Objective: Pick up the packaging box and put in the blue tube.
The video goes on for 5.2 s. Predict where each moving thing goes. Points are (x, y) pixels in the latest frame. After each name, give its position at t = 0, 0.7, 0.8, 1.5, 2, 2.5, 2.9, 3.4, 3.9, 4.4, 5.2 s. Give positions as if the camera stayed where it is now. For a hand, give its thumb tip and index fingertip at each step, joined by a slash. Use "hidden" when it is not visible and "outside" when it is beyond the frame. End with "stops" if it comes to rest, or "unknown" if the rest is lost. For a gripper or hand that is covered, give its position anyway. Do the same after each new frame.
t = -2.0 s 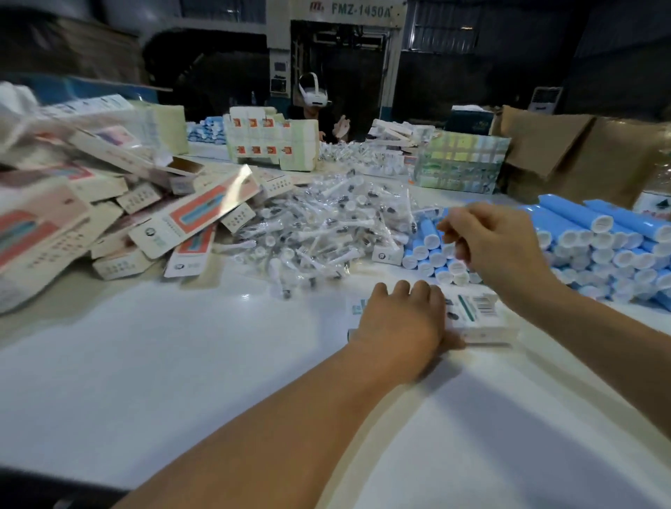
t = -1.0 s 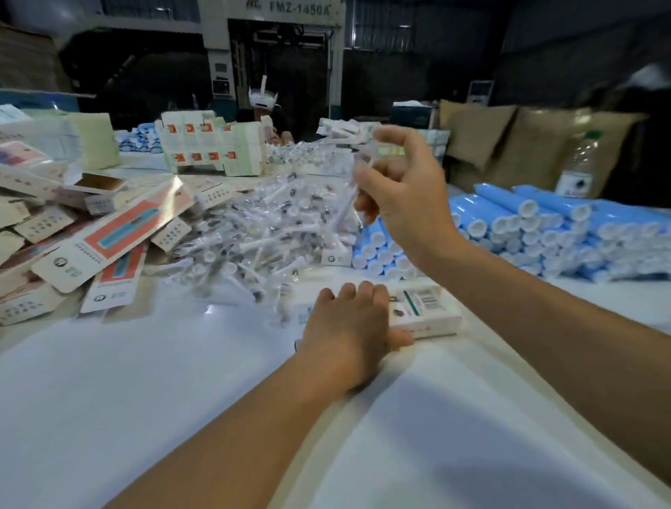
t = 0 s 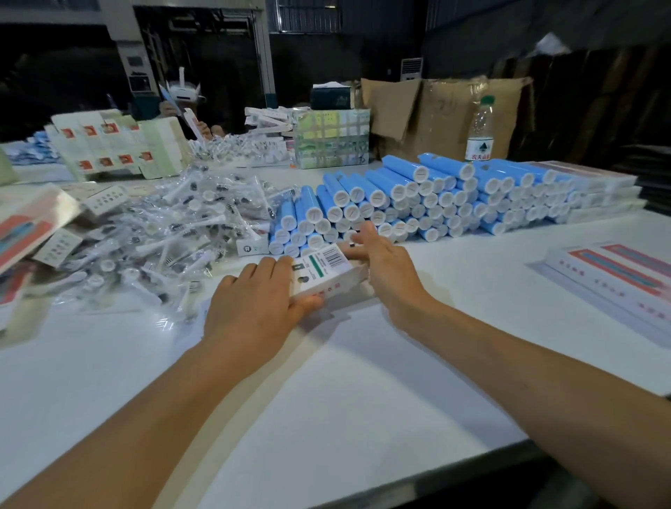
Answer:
white and red toothbrush box: (288, 285) (272, 285) (273, 287) (281, 295) (281, 293) (288, 291) (285, 301) (281, 291) (281, 293) (281, 289) (271, 288)
left hand: (321, 290)/(292, 255) (309, 287)/(276, 257) (311, 288)/(278, 257) (322, 295)/(290, 261) (323, 293)/(289, 259) (327, 295)/(291, 256) (343, 309)/(294, 267) (321, 296)/(283, 253) (323, 300)/(287, 251) (323, 294)/(286, 247) (316, 287)/(277, 243)
right hand: (357, 223)/(332, 252) (335, 258)/(327, 265) (333, 260)/(325, 269) (334, 258)/(338, 266) (333, 258)/(327, 268) (335, 262)/(332, 262) (344, 263)/(337, 276) (354, 244)/(328, 257) (343, 268)/(324, 255) (347, 258)/(331, 248) (339, 256)/(341, 264)

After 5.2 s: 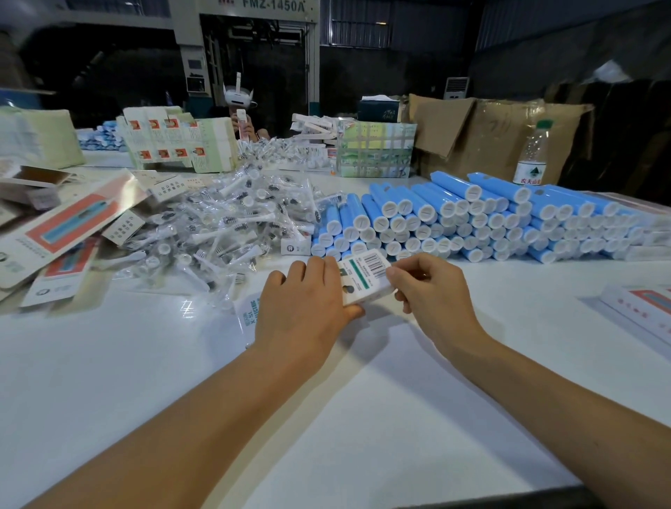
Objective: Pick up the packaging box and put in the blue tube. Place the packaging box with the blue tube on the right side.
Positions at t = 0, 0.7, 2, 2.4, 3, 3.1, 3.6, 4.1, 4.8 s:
white and red toothbrush box: (318, 290) (325, 293) (334, 261) (534, 260) outside (656, 321) stops
white and red toothbrush box: (73, 222) (73, 222) (73, 222) (73, 222) (73, 222) (73, 222) (73, 222) (73, 222) (64, 211)
left hand: (361, 295)/(327, 247) (375, 299)/(337, 256) (314, 246)/(333, 260) unknown
right hand: (388, 267)/(389, 275) (389, 266)/(387, 272) (337, 293)/(346, 239) (534, 279)/(535, 235) (665, 324)/(670, 300) (611, 291)/(609, 276) (361, 289)/(361, 299) (356, 303)/(355, 311) (361, 307)/(350, 303)

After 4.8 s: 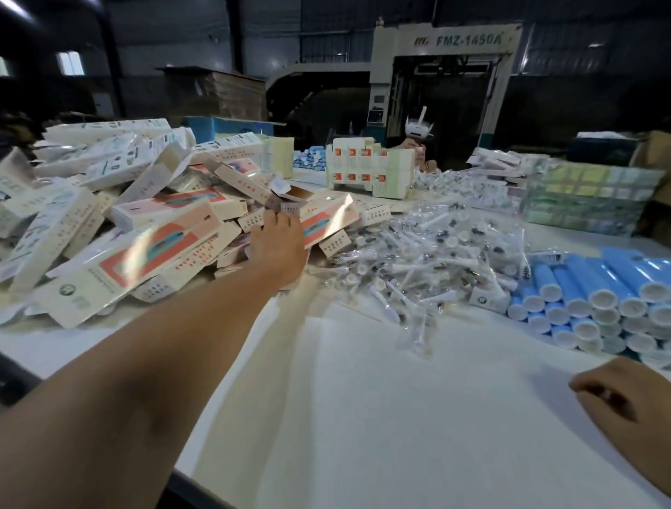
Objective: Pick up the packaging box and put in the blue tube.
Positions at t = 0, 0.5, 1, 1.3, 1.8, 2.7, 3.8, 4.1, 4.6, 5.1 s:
white and red toothbrush box: (309, 225) (419, 231) (507, 331) (518, 330) (520, 372) (512, 396) (531, 379) (528, 383) (521, 378) (521, 377)
left hand: (310, 243)/(292, 211) (424, 243)/(419, 256) (560, 391)/(554, 342) (568, 397)/(562, 338) (627, 423)/(633, 353) (622, 433)/(583, 355) (643, 409)/(586, 328) (641, 420)/(583, 332) (632, 407)/(576, 324) (623, 399)/(574, 323)
right hand: (580, 406)/(568, 396) (579, 381)/(563, 379) (639, 376)/(617, 378) (612, 372)/(596, 373) (610, 385)/(599, 386) outside outside outside outside outside

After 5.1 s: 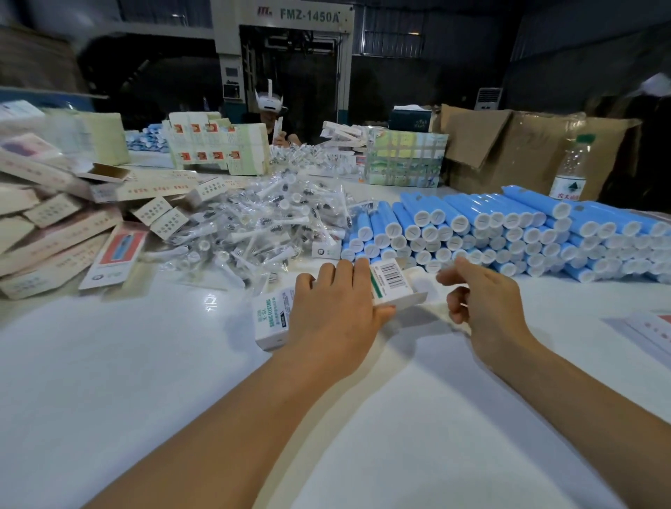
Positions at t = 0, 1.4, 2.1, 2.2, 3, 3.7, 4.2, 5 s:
white and red toothbrush box: (335, 301) (333, 320) (327, 300) (334, 303) (339, 304) (337, 304) (343, 304) (344, 306)
left hand: (391, 294)/(362, 249) (372, 321)/(366, 295) (390, 298)/(358, 252) (397, 305)/(367, 256) (402, 304)/(373, 252) (397, 299)/(369, 251) (404, 306)/(372, 255) (410, 306)/(380, 254)
right hand: (454, 259)/(439, 279) (259, 209)/(260, 214) (455, 279)/(447, 281) (448, 281)/(435, 281) (435, 280)/(436, 252) (412, 298)/(401, 294) (415, 289)/(431, 250) (413, 285)/(405, 296)

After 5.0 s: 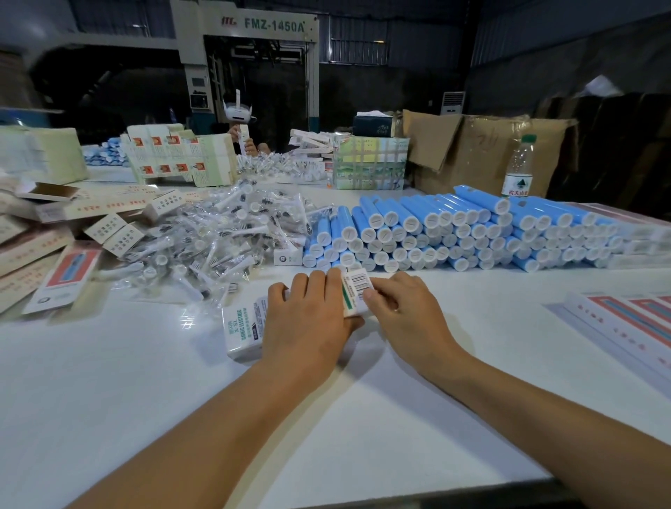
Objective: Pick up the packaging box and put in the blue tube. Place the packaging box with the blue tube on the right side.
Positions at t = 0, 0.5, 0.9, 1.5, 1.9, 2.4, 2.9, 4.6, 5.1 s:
white and red toothbrush box: (301, 311) (309, 312) (307, 319) (308, 312) (311, 314) (300, 310) (300, 315) (367, 269) (640, 350)
left hand: (363, 306)/(333, 258) (363, 307)/(334, 259) (341, 337)/(327, 285) (351, 321)/(324, 275) (359, 323)/(329, 276) (348, 313)/(315, 269) (350, 317)/(317, 273) unknown
right hand: (365, 286)/(359, 296) (363, 287)/(352, 285) (362, 287)/(358, 285) (373, 281)/(348, 285) (379, 292)/(354, 289) (365, 291)/(361, 282) (367, 291)/(363, 287) (396, 282)/(379, 243) (661, 362)/(649, 326)

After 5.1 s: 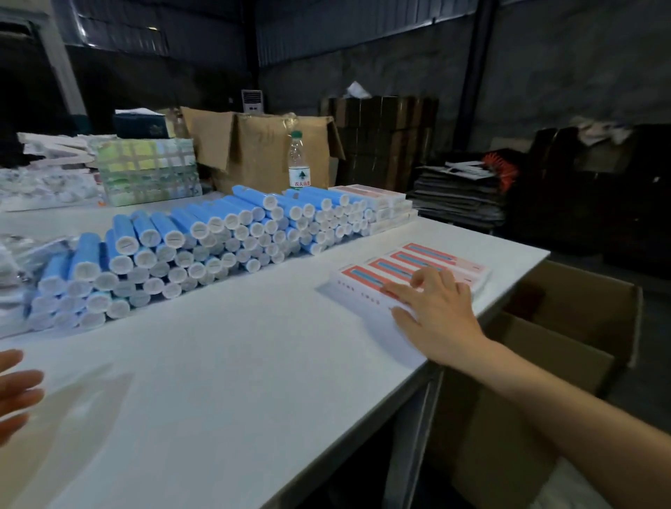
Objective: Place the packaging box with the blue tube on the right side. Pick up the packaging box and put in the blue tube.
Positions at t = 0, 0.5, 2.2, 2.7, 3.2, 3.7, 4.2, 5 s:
white and red toothbrush box: hidden hidden hidden outside (52, 322) (21, 417) (32, 414) (7, 399)
blue tube: (254, 196) (254, 196) (254, 196) (254, 196) (254, 196) (254, 196) (250, 198) (197, 225)
right hand: (391, 304)/(381, 279) (256, 296)/(245, 287) unknown

